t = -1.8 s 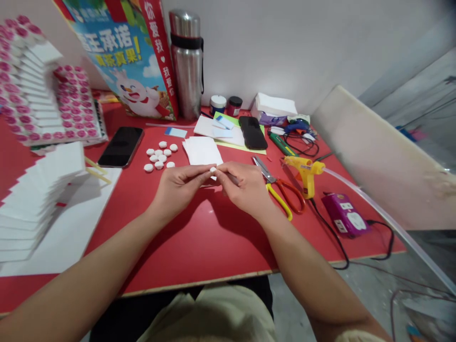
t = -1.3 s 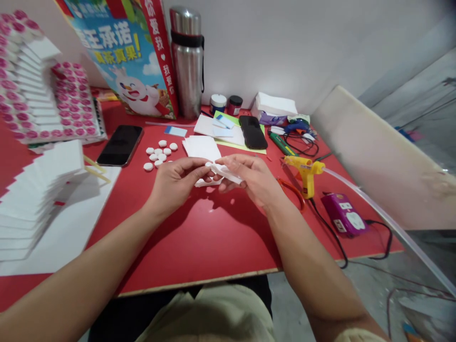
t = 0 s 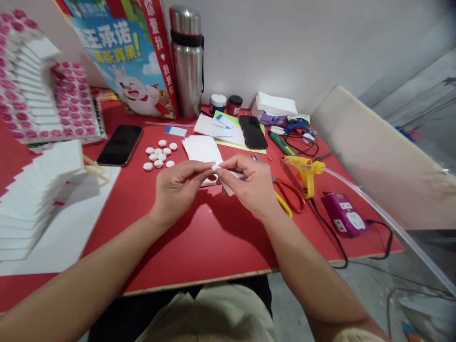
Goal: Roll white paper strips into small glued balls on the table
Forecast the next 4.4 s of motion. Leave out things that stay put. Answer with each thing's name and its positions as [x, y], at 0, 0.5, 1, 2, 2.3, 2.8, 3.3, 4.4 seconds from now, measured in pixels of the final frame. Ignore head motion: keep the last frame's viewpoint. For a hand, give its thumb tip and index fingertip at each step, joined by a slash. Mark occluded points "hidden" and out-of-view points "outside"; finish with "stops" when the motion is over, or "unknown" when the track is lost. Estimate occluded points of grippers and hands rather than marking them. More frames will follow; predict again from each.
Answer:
right hand: [215, 167]/[219, 174] [215, 170]/[219, 178] [234, 142]/[218, 164] [215, 168]/[216, 166] [211, 167]/[218, 172] [213, 170]/[217, 178] [216, 172]/[220, 179] [220, 166]/[210, 168]

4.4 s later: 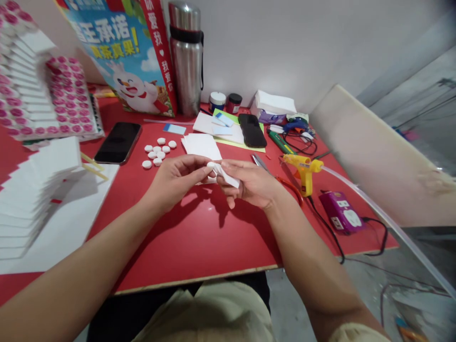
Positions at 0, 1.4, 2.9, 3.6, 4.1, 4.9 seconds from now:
rolled white paper strip: [219, 171] [215, 173] [221, 174] [212, 167] [211, 164] [210, 173]
left hand: [215, 168]/[214, 164] [218, 175]/[213, 171] [215, 171]/[218, 166] [216, 168]/[214, 164] [215, 167]/[212, 163] [216, 178]/[210, 174]
right hand: [220, 164]/[209, 166] [215, 174]/[218, 180] [223, 161]/[210, 170] [213, 170]/[205, 171] [216, 169]/[218, 182] [215, 175]/[215, 185]

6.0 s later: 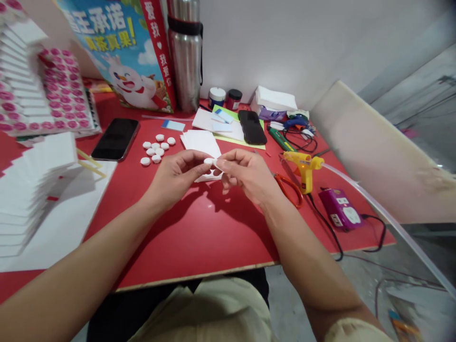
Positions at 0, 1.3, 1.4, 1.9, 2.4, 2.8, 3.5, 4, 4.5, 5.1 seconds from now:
right hand: [216, 159]/[221, 164] [213, 185]/[198, 180] [214, 186]/[200, 181] [209, 175]/[218, 155] [216, 168]/[218, 170] [218, 169]/[219, 177] [221, 152]/[214, 164] [215, 161]/[214, 172] [213, 167]/[207, 174] [218, 167]/[217, 177]

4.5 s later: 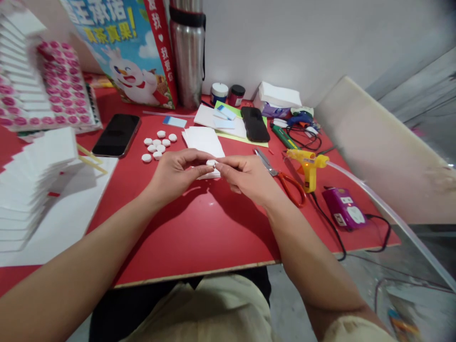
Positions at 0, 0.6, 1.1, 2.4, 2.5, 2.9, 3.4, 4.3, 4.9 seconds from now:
rolled white paper strip: [212, 163] [212, 161] [211, 164] [211, 167] [212, 167] [214, 165] [207, 162] [213, 176] [217, 170]
left hand: [216, 168]/[216, 161] [223, 165]/[216, 160] [220, 170]/[211, 163] [221, 173]/[217, 165] [221, 172]/[219, 165] [222, 173]/[219, 164] [205, 161]/[210, 165] [208, 175]/[218, 185] [218, 170]/[219, 172]
right hand: [215, 165]/[209, 171] [220, 165]/[219, 175] [219, 168]/[215, 174] [217, 169]/[214, 173] [217, 168]/[215, 173] [219, 165]/[220, 170] [214, 171]/[217, 160] [215, 161]/[222, 175] [258, 181]/[261, 193]

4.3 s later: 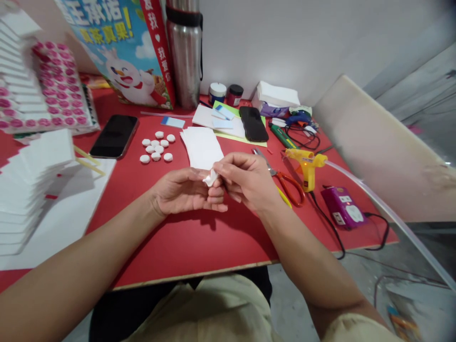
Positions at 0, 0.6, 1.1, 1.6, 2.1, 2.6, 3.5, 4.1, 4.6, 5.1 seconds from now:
rolled white paper strip: [211, 177] [215, 170] [217, 171] [210, 161] [202, 150] [206, 153] stops
yellow hot glue gun: [307, 161] [307, 161] [307, 162] [287, 162] [252, 163] [246, 164] [242, 167] [243, 165] [245, 166] [247, 164]
left hand: [206, 175]/[216, 185] [216, 171]/[218, 172] [221, 175]/[216, 172] [212, 161]/[209, 161] [205, 153]/[202, 150] [209, 156]/[207, 150] [203, 153]/[206, 151] stops
right hand: [213, 161]/[220, 175] [256, 181]/[260, 193] [299, 172]/[307, 175] unknown

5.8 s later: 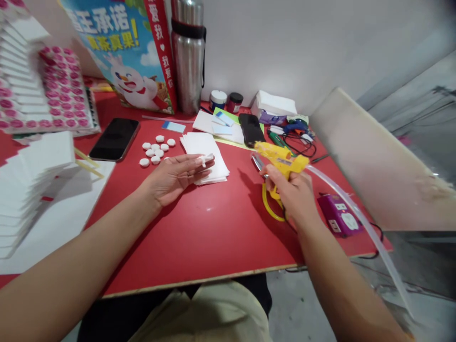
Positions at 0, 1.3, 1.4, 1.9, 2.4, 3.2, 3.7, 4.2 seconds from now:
yellow hot glue gun: [282, 161] [302, 168] stops
right hand: [268, 166]/[267, 183] [294, 186]/[305, 178] [293, 191]/[307, 179] [265, 191]/[266, 182] [219, 168]/[218, 162] [215, 169]/[214, 162] [215, 171]/[209, 164] [216, 174]/[208, 161]

